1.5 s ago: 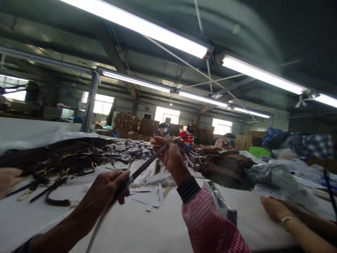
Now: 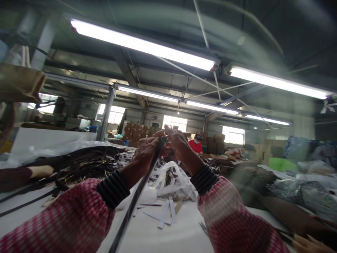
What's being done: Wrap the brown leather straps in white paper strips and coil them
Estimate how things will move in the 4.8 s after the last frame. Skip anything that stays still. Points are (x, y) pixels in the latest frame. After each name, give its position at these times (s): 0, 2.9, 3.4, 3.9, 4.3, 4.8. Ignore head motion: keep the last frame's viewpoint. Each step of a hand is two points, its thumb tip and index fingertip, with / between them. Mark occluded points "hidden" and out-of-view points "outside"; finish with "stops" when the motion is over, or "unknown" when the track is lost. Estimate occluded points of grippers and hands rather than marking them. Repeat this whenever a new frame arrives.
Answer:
brown leather strap with gold clasp: (143, 181) (160, 189) outside outside outside outside
long white paper sleeve: (129, 214) (160, 188) outside outside outside outside
right hand: (164, 121)/(156, 132) outside unknown

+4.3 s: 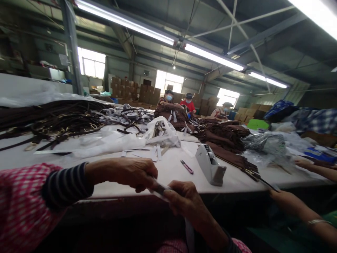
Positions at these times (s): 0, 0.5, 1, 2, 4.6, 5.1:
brown leather strap with gold clasp: (162, 191) (165, 182) (169, 187) (167, 180) (193, 125) (200, 120)
long white paper sleeve: (162, 191) (165, 182) (169, 187) (167, 180) (193, 125) (200, 120)
left hand: (159, 191)/(147, 193) (165, 182)/(154, 191) (172, 190)/(163, 194) (156, 176)/(152, 188) unknown
right hand: (164, 190)/(166, 202) (165, 180)/(175, 195) (171, 183)/(180, 196) (175, 189)/(172, 191) (253, 133)/(258, 145) (264, 144)/(270, 151)

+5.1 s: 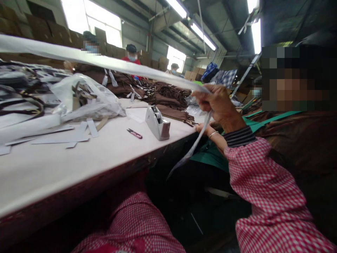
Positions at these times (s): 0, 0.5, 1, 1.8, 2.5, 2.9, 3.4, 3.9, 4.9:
brown leather strap with gold clasp: (126, 67) (120, 149) (117, 162) (125, 152) (118, 169) (115, 172) (105, 168) (89, 174) (91, 152)
long white paper sleeve: (126, 67) (120, 149) (121, 164) (132, 151) (118, 169) (115, 172) (105, 168) (87, 167) (92, 148)
right hand: (193, 92)/(196, 99) (154, 168)/(140, 177) (125, 155)/(125, 174) (134, 143)/(151, 153) (122, 160)/(136, 166) (118, 162)/(132, 168) (120, 152)/(117, 148) (77, 189)/(76, 197) (96, 157)/(97, 160)

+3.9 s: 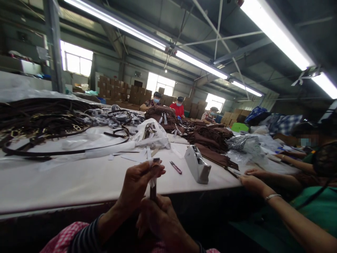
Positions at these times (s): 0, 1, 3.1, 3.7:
brown leather strap with gold clasp: (153, 190) (159, 173) (150, 189) (155, 158)
long white paper sleeve: (153, 184) (160, 170) (152, 191) (155, 158)
left hand: (162, 166)/(161, 163) (166, 158)/(165, 169) (153, 195)/(149, 200) (153, 145)/(160, 149)
right hand: (146, 198)/(138, 206) (160, 178)/(156, 181) (170, 192)/(171, 182) (150, 183)/(149, 182)

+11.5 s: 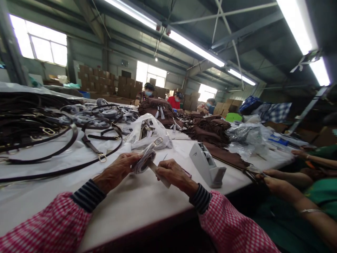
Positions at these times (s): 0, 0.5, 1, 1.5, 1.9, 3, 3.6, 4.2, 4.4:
brown leather strap with gold clasp: (145, 160) (144, 161) (155, 174) (154, 171) (151, 172) (152, 172) (148, 168) (149, 170) (152, 173)
long white paper sleeve: (145, 160) (144, 161) (155, 174) (154, 171) (151, 172) (152, 172) (148, 168) (149, 170) (152, 173)
short paper strip: (159, 174) (155, 172) (157, 171) (154, 166) (153, 167) (152, 169) (148, 166) (152, 170) (153, 175)
left hand: (146, 155)/(150, 160) (147, 156)/(149, 164) (156, 179)/(155, 180) (154, 172)/(156, 165) (156, 176)/(152, 173) (155, 179)/(151, 181) (147, 166)/(147, 172) (151, 175)/(150, 173) (151, 179)/(152, 176)
right hand: (158, 171)/(159, 178) (160, 170)/(156, 163) (156, 181)/(154, 184) (157, 176)/(156, 173) (152, 177)/(156, 176) (157, 181)/(152, 180) (150, 167)/(146, 164) (215, 159)/(212, 158) (225, 163)/(226, 168)

